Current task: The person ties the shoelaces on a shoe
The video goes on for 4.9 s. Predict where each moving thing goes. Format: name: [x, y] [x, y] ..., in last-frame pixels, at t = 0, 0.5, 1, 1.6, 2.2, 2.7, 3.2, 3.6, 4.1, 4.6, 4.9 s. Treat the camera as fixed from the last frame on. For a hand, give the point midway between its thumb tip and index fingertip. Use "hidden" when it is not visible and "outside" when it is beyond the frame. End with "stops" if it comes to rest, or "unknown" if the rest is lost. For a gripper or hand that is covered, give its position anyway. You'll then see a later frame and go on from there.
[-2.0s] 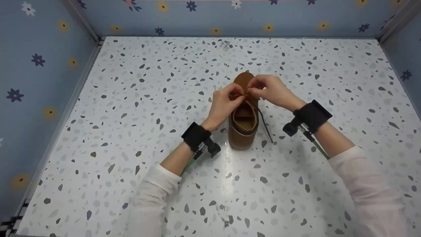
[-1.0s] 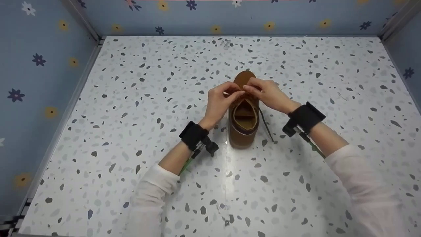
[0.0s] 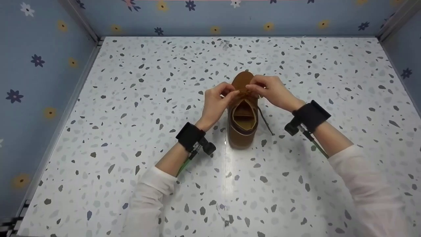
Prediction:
left hand: [230, 90] [227, 91] [227, 93] [225, 92] [219, 93] [221, 91] [222, 92] [216, 96] [222, 92] [223, 97] [221, 99]
right hand: [245, 87] [247, 84] [249, 85] [250, 81] [251, 82] [250, 79] [253, 79] [254, 78] [249, 80] [252, 80] [253, 80]

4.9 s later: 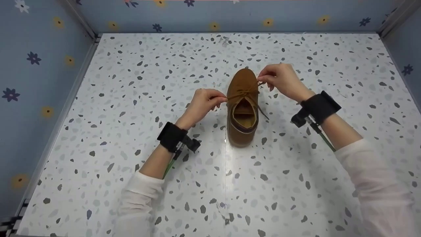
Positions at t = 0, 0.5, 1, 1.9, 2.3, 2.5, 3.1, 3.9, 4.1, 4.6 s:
left hand: [221, 97] [220, 98] [219, 100] [216, 102] [215, 104] [214, 104] [213, 105] [213, 104] [213, 102] [216, 98]
right hand: [254, 77] [257, 76] [258, 77] [260, 79] [263, 80] [265, 80] [268, 81] [270, 81] [270, 81] [266, 85]

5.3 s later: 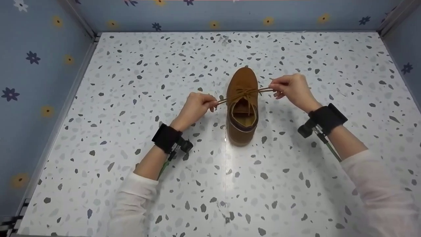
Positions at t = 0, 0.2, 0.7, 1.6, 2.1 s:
left hand: [214, 101] [218, 100] [230, 88] [241, 91] [240, 88]
right hand: [266, 84] [263, 86] [258, 87] [245, 90] [243, 91]

